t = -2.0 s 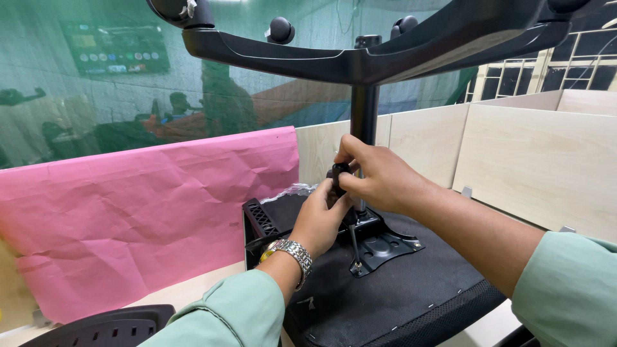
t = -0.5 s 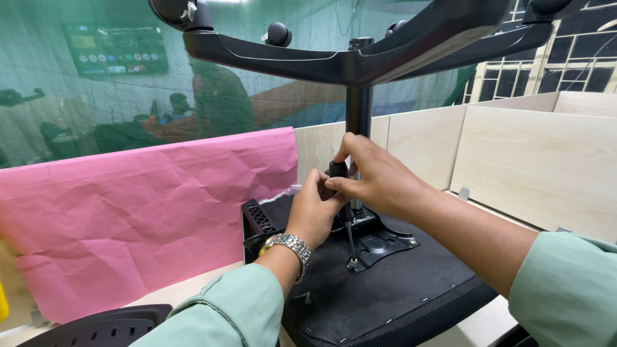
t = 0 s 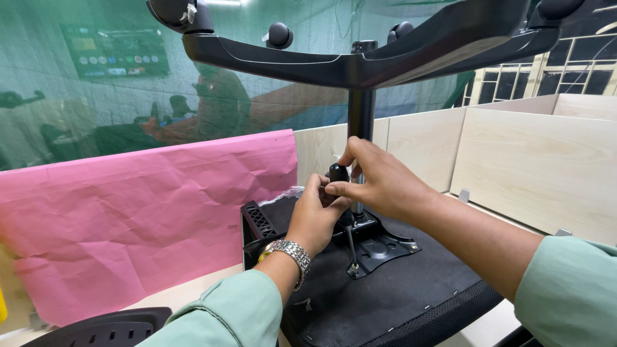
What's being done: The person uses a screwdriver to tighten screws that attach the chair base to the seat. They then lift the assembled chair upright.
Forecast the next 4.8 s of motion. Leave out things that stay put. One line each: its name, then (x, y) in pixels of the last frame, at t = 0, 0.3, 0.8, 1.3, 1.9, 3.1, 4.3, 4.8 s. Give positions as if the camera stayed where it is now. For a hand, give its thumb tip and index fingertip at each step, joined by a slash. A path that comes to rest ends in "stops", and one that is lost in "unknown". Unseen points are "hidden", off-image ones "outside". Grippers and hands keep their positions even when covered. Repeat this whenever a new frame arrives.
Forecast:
black-handled screwdriver: (344, 207) (345, 207) (346, 207) (346, 207) (332, 228) (333, 250) stops
left hand: (350, 196)/(337, 188) (357, 203)/(346, 192) (355, 193)/(339, 188) (354, 194)/(338, 186) (345, 231)/(323, 220) (353, 262)/(335, 265) (350, 259)/(335, 262) (354, 261)/(336, 269)
right hand: (331, 191)/(350, 166) (333, 182)/(353, 165) (327, 180)/(349, 163) (359, 162)/(353, 153) (349, 270)/(358, 264) (345, 271)/(364, 266) (352, 266)/(354, 263) (347, 266)/(355, 261)

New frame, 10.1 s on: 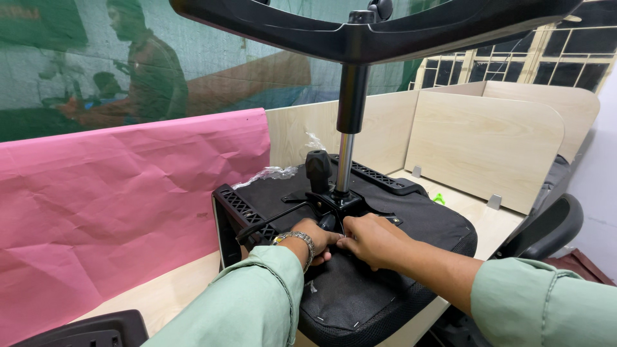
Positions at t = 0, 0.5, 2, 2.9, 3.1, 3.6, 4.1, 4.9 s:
right hand: (339, 241)/(353, 241) (339, 243)/(353, 247) (342, 243)/(349, 239) (352, 245)/(348, 236) (354, 245)/(348, 238) (340, 242)/(351, 237) (352, 253)/(348, 242) (346, 242)/(351, 241)

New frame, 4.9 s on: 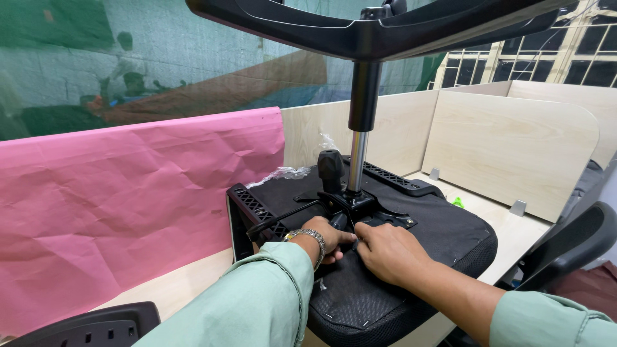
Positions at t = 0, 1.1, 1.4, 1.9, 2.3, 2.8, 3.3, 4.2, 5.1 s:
black-handled screwdriver: (336, 224) (335, 224) (329, 224) (317, 239) (320, 244) (436, 201) (467, 201) (447, 211) (445, 147)
silver screw: hidden (369, 232) (375, 230) (408, 233) (412, 226) (458, 204) hidden hidden hidden
left hand: (354, 236)/(341, 246) (352, 236)/(339, 247) (347, 235)/(330, 244) (340, 246)/(303, 237) (330, 251)/(309, 246) (447, 206)/(427, 194) (482, 202)/(470, 212) (460, 208)/(452, 216) (411, 177)/(398, 175)
right hand: (359, 242)/(363, 242) (369, 225)/(369, 234) (375, 220)/(376, 232) (410, 229)/(415, 242) (411, 223)/(419, 234) (461, 203)/(467, 212) (469, 226)/(472, 231) (455, 210)/(460, 218) (440, 122)/(436, 122)

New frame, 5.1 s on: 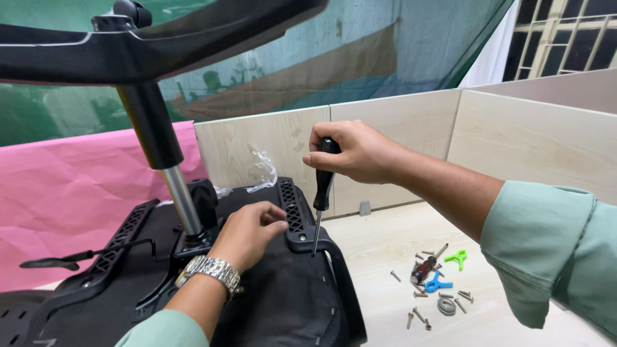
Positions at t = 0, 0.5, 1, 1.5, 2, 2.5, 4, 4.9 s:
black-handled screwdriver: (322, 196) (228, 226) (218, 233) (230, 233) (217, 230) (223, 229) (216, 236) (216, 239)
left hand: (287, 226)/(283, 218) (226, 297)/(242, 268) (244, 292)/(246, 283) (252, 289)/(253, 282) (255, 286)/(255, 280) (247, 290)/(248, 280) (254, 290)/(257, 281) (248, 291)/(256, 284)
right hand: (307, 160)/(322, 158) (206, 194)/(232, 186) (194, 200)/(216, 189) (212, 211)/(224, 196) (185, 200)/(194, 193) (199, 192)/(209, 188) (182, 205)/(204, 191) (202, 216)/(200, 200)

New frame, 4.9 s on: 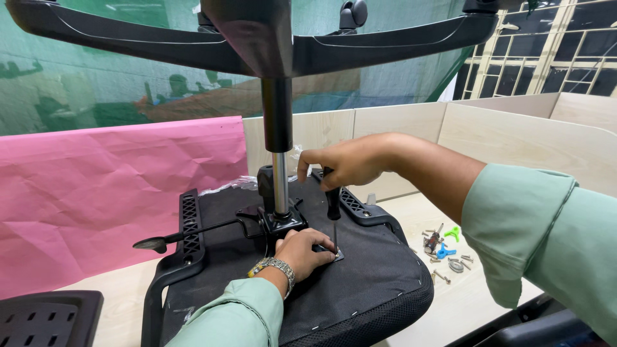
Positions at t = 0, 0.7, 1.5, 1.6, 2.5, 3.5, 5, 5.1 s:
right hand: (326, 190)/(307, 180) (339, 191)/(308, 173) (326, 185)/(322, 177) (315, 179)/(319, 173) (343, 193)/(316, 182) (322, 177)/(327, 171) (336, 189)/(317, 179) (326, 184)/(317, 173)

